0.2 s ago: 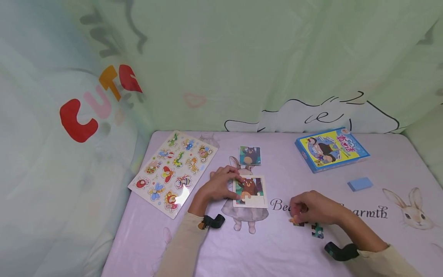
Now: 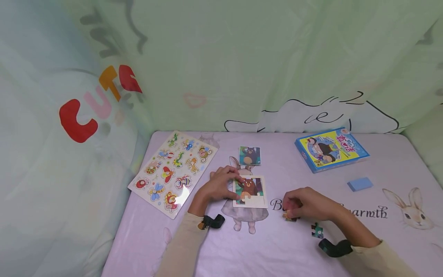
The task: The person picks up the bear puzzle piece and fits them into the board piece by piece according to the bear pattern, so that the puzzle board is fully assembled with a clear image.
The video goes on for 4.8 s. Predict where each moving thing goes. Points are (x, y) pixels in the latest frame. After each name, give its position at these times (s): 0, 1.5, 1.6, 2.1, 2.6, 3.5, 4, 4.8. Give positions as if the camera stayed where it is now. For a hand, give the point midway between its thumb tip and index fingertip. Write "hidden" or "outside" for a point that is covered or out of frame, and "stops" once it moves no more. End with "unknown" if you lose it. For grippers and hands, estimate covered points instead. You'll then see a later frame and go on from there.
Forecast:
orange-brown bear belly puzzle piece: (289, 217) (245, 198) stops
right hand: (294, 213) (260, 197) (260, 197) (260, 196) (264, 195) (264, 196) (262, 197) (289, 205)

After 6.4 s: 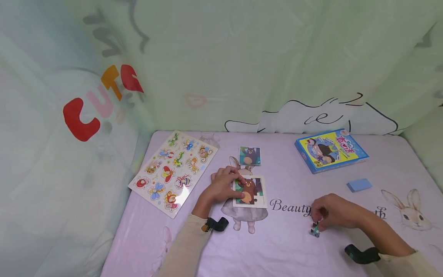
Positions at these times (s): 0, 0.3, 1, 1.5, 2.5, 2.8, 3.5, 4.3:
teal-green corner puzzle piece: (315, 230) (303, 221) (277, 207) (262, 199) stops
left hand: (255, 190) (255, 190) (255, 190) (255, 190) (257, 189) (259, 190) (260, 190) (266, 197)
right hand: (324, 225) (316, 219) (285, 199) (272, 193) (273, 192) (273, 194) (272, 195) (272, 200)

